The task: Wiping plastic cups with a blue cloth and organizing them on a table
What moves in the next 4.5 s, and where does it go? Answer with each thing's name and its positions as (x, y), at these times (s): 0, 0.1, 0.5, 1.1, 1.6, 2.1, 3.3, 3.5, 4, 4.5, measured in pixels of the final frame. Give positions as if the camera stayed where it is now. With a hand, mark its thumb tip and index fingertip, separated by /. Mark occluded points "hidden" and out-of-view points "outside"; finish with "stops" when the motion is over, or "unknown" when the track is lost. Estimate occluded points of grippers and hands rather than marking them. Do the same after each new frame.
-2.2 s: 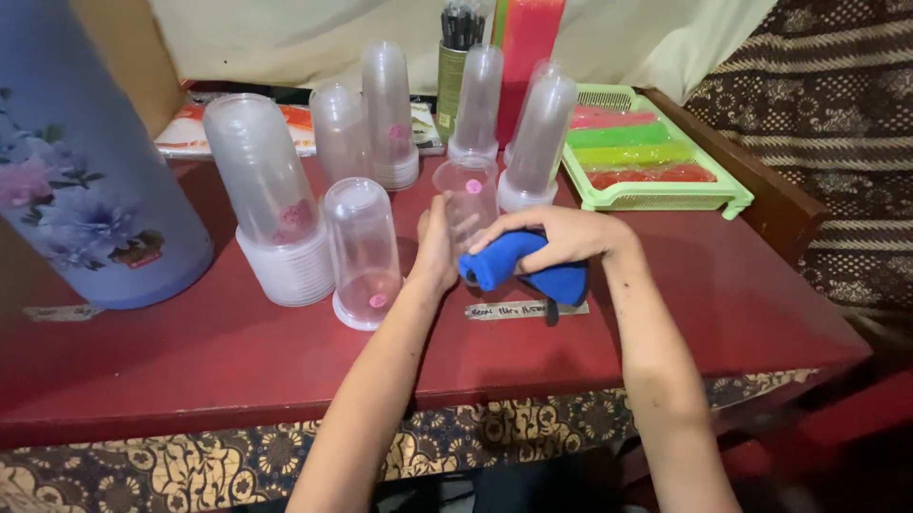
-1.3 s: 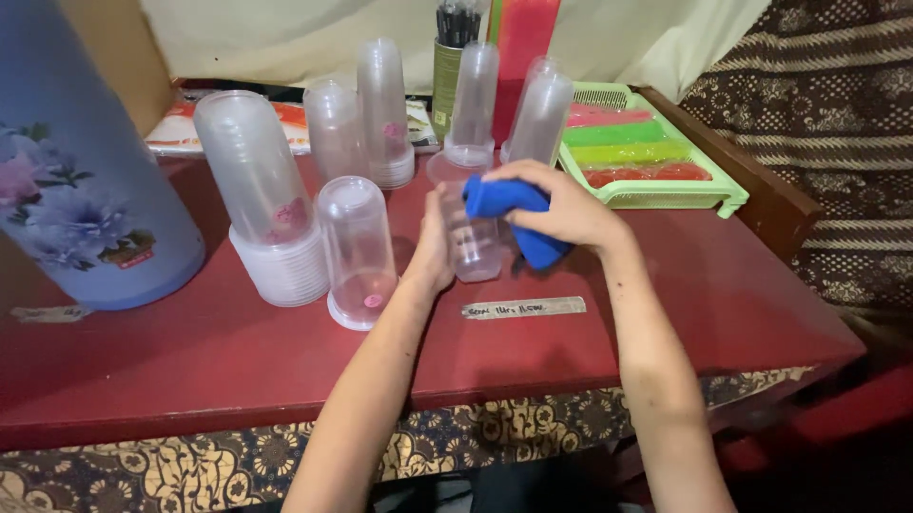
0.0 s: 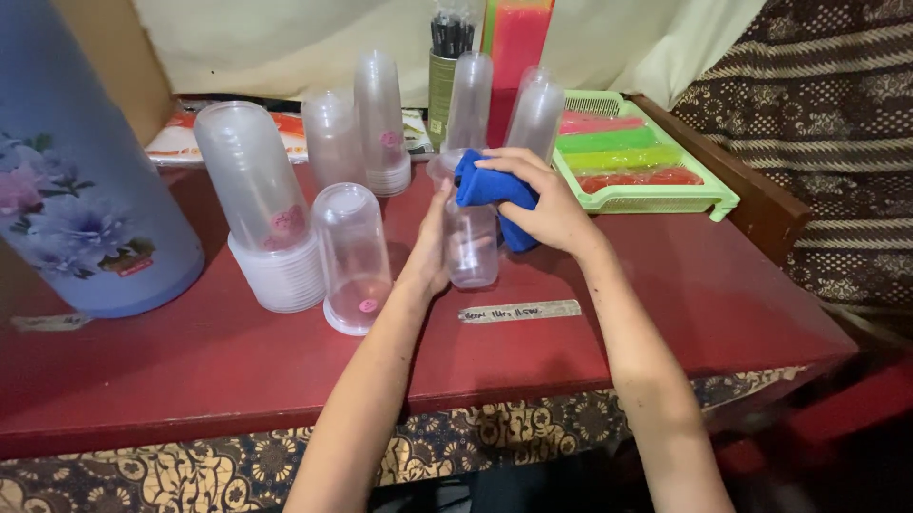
blue cloth: (494, 194) (495, 194) (498, 190) (499, 187) (481, 216) (478, 234) (466, 263) (469, 266) (472, 268) (534, 252)
clear plastic cup with pink sticker: (468, 225) (466, 221) (458, 210) (477, 227) (459, 207) (430, 194) (431, 192) (433, 191) (435, 195) (445, 192)
left hand: (447, 171)/(465, 186) (438, 172)/(460, 189) (428, 180)/(462, 186) (460, 184)/(475, 194) (427, 182)/(427, 190) (399, 188)/(423, 182) (463, 177)/(403, 183) (461, 182)/(403, 186) (444, 180)/(407, 187) (472, 186)/(406, 155)
right hand: (500, 207)/(477, 166) (499, 207)/(477, 168) (502, 204)/(479, 165) (506, 204)/(483, 160) (492, 226)/(462, 195) (495, 245)/(458, 222) (483, 277)/(453, 259) (488, 277)/(456, 262) (486, 280)/(450, 262) (518, 250)/(501, 220)

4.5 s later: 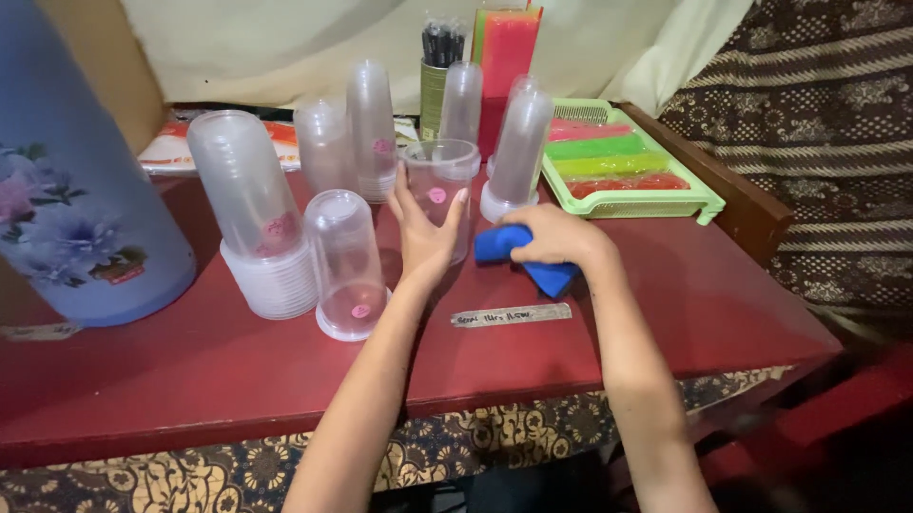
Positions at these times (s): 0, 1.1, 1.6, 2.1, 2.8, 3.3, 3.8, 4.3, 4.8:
blue cloth: (528, 258) (506, 198) (433, 233) (431, 229) (526, 192) (512, 202) (496, 223) (533, 197) (529, 202)
clear plastic cup with pink sticker: (439, 200) (446, 218) (427, 200) (424, 201) (466, 218) (461, 208) (454, 191) (486, 189) (489, 190)
left hand: (466, 194)/(401, 163) (409, 198)/(447, 206) (413, 197)/(450, 207) (422, 203)/(457, 210) (440, 188)/(443, 198) (479, 203)/(438, 179) (477, 216)/(430, 172) (468, 202)/(467, 198) (494, 223)/(462, 193)
right hand: (511, 256)/(495, 227) (506, 168)/(521, 145) (434, 248)/(428, 216) (442, 251)/(429, 214) (515, 164)/(537, 135) (523, 168)/(505, 138) (486, 191)/(483, 160) (540, 158)/(542, 137) (532, 165)/(537, 143)

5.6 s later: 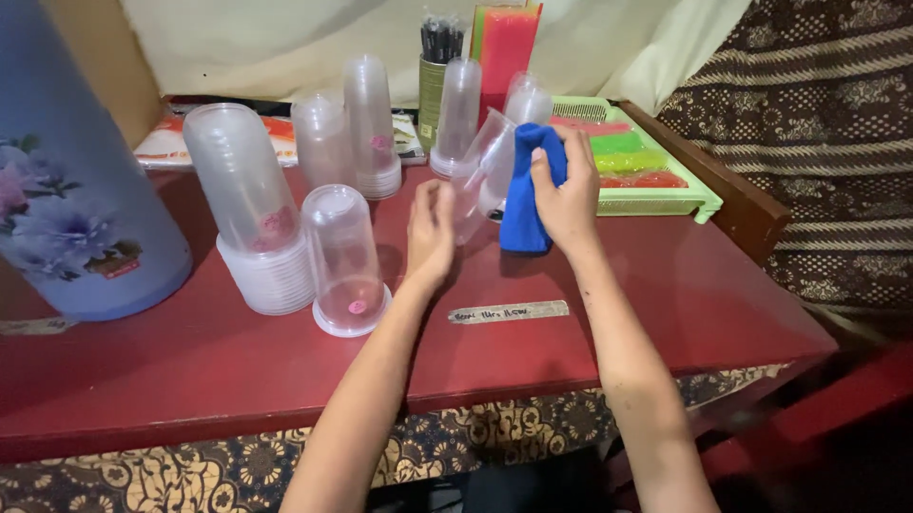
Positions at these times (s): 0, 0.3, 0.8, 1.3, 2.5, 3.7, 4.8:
blue cloth: (528, 191) (535, 190) (522, 187) (552, 224) (518, 262) stops
clear plastic cup with pink sticker: (484, 178) (476, 174) (471, 171) (448, 154) (503, 141) (486, 143) (500, 152)
left hand: (449, 188)/(443, 182) (435, 187)/(445, 200) (464, 221)/(426, 178) (451, 197)/(411, 191) (448, 199)/(443, 194) (478, 208)/(451, 164) (528, 251)/(535, 213)
right hand: (540, 151)/(542, 131) (538, 150)/(540, 133) (528, 149)/(537, 131) (536, 198)/(532, 169) (517, 145)/(510, 135) (483, 187)/(523, 125) (540, 149)/(481, 152)

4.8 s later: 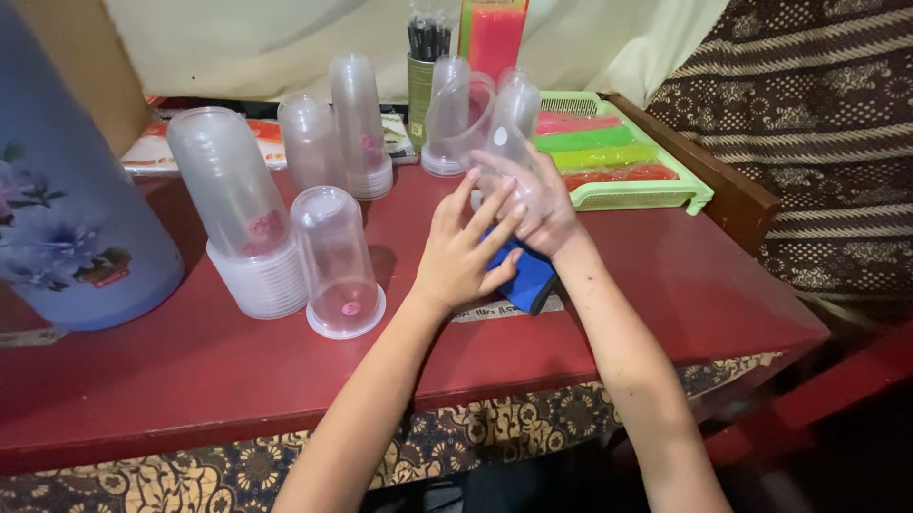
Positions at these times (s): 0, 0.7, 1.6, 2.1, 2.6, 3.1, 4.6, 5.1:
clear plastic cup with pink sticker: (492, 150) (459, 149) (357, 173) (332, 201) stops
stack of clear plastic cups: (515, 121) (515, 121) (515, 121) (515, 121) (504, 151) (483, 155) (476, 150) (511, 177)
clear plastic cup with pink sticker: hidden hidden hidden hidden hidden hidden (501, 130) (651, 109)
left hand: (522, 249)/(528, 211) (481, 214)/(433, 169) (437, 156)/(405, 142) (450, 220)/(450, 188) (450, 219)/(451, 190) (486, 205)/(426, 175) (430, 172)/(479, 185) (447, 194)/(501, 219)
right hand: (532, 146)/(473, 150) (474, 196)/(486, 127) (400, 208)/(400, 155) (489, 134)/(538, 86) (493, 158)/(532, 137) (501, 125)/(504, 143) (484, 127)/(501, 111) (653, 116)/(629, 108)

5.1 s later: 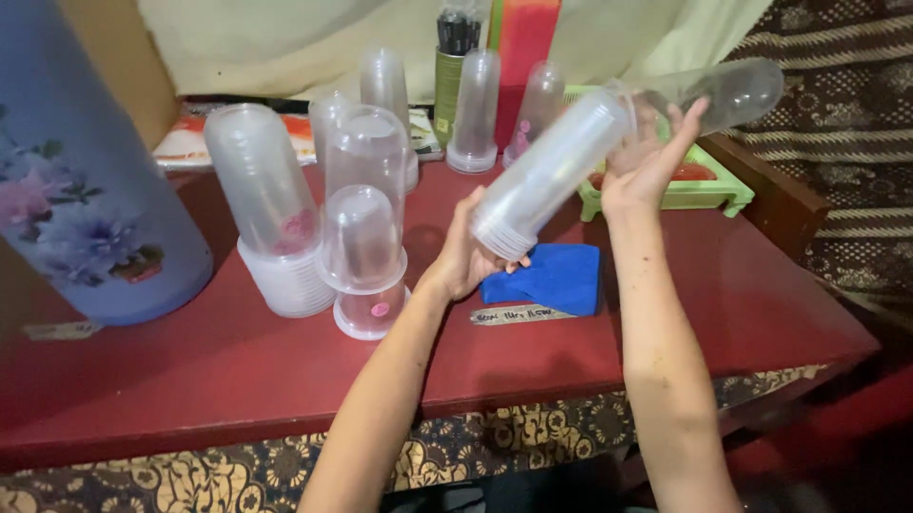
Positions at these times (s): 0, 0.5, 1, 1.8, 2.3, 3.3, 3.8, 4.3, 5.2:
stack of clear plastic cups: (551, 174) (530, 148) (513, 136) (566, 132) (554, 161) (583, 130) stops
clear plastic cup with pink sticker: (699, 103) (483, 149) (488, 153) (499, 159) (499, 159) (499, 159) (489, 162) (486, 143) (443, 187)
left hand: (478, 190)/(531, 216) (457, 180)/(515, 188) (444, 173)/(499, 177) (474, 232)/(477, 230) (487, 235)/(490, 225) (490, 234)/(481, 221) (491, 236)/(477, 228) (505, 192)/(465, 179) (428, 179)/(423, 189)
right hand: (702, 109)/(671, 101) (513, 172)/(524, 148) (563, 126)/(522, 119) (543, 175)/(575, 118) (533, 198)/(566, 147) (495, 151)/(509, 107) (475, 148)/(474, 108) (509, 142)/(537, 105) (518, 293)/(505, 247)

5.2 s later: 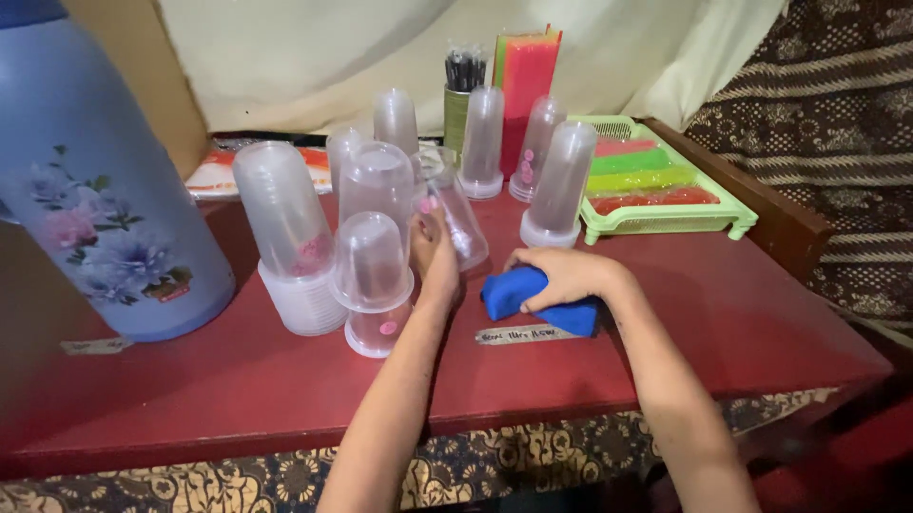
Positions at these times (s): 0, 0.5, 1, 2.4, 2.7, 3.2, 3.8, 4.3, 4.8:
blue cloth: (535, 299) (537, 237) (519, 218) (523, 219) (521, 218) (518, 223) (513, 210) (529, 256) (528, 227)
clear plastic cup with pink sticker: (449, 214) (470, 225) (488, 236) (489, 238) (487, 232) (493, 245) (489, 242) (484, 234) (495, 248)
left hand: (436, 206)/(431, 216) (478, 209)/(450, 212) (490, 208)/(500, 221) (459, 212)/(495, 229) (463, 204)/(495, 217) (470, 215)/(504, 232) (464, 218)/(487, 232) (459, 215)/(487, 224) (472, 218)/(502, 231)
right hand: (520, 314)/(508, 270) (526, 234)/(537, 186) (525, 234)/(510, 189) (522, 227)/(511, 189) (526, 232)/(511, 191) (525, 239)/(513, 196) (513, 225)/(502, 191) (532, 259)/(499, 229) (536, 243)/(515, 204)

